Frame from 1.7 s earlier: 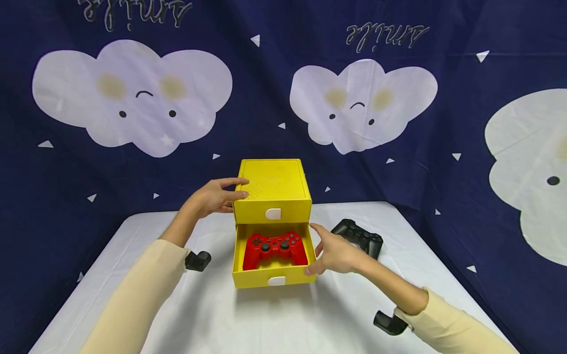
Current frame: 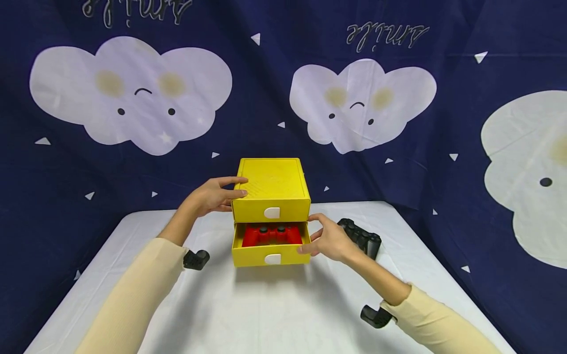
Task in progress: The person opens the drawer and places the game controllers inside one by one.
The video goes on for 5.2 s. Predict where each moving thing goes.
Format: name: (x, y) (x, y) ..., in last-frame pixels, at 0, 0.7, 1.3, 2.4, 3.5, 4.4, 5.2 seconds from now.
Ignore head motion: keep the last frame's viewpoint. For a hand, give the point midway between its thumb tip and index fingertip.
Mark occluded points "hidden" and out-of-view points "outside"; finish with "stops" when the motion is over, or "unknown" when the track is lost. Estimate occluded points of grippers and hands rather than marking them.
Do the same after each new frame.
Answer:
yellow drawer with white handle: (271, 256) (272, 242) (271, 234) stops
yellow drawer with white handle: hidden (272, 251) (272, 251) (272, 251) (271, 250) (271, 253) (273, 285)
right hand: (303, 235) (302, 229) (303, 225) (304, 228) (279, 251) (277, 254) (281, 288)

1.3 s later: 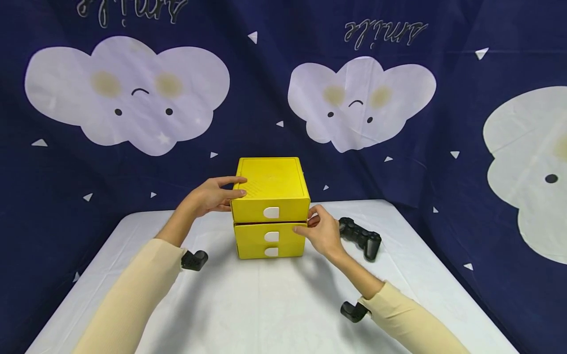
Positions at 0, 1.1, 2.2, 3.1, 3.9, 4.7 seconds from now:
yellow drawer with white handle: (270, 251) (270, 251) (270, 250) (270, 253) (272, 286) (273, 292)
right hand: (302, 225) (303, 228) (278, 251) (276, 254) (280, 288) (280, 296)

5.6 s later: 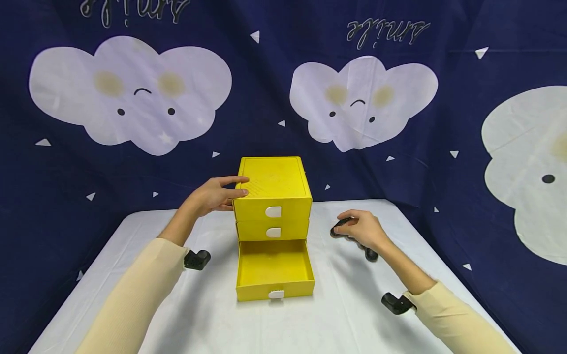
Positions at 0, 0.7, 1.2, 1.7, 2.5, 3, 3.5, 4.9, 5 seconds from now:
black game controller: (357, 235) (357, 235) (357, 235) (356, 232) (357, 232) (353, 231) (346, 234) (290, 252) (286, 254)
right hand: (336, 225) (369, 225) (370, 232) (367, 234) (366, 234) (361, 233) (353, 235) (298, 253) (294, 253)

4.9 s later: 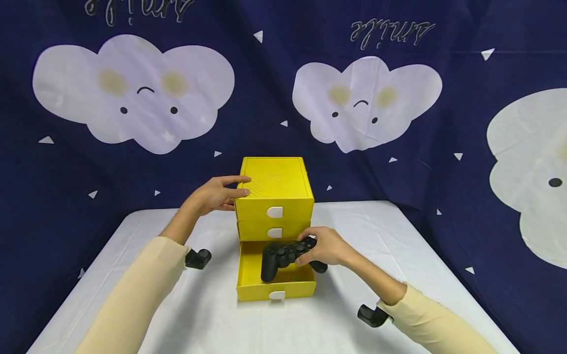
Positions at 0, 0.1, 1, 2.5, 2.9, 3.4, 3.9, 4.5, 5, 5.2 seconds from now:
black game controller: (291, 253) (287, 254) (278, 262) (274, 264) (275, 264) (276, 264) (277, 264) (277, 264) (275, 258) (275, 255)
yellow drawer with white handle: (276, 291) (276, 291) (276, 291) (276, 291) (276, 291) (276, 291) (276, 291) (276, 290) (274, 282) (273, 276)
right hand: (299, 254) (295, 254) (283, 262) (282, 268) (283, 268) (286, 261) (303, 263) (309, 263) (305, 256) (303, 253)

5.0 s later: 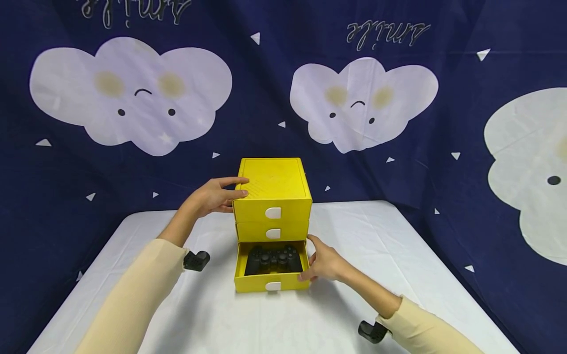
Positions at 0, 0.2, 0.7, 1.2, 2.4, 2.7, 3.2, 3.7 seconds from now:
black game controller: (273, 259) (273, 255) (273, 250) (272, 245) hidden hidden hidden hidden
yellow drawer with white handle: (272, 283) (272, 277) (272, 266) (272, 257) (272, 251) stops
right hand: (303, 256) (302, 254) (301, 250) (302, 246) (301, 242) stops

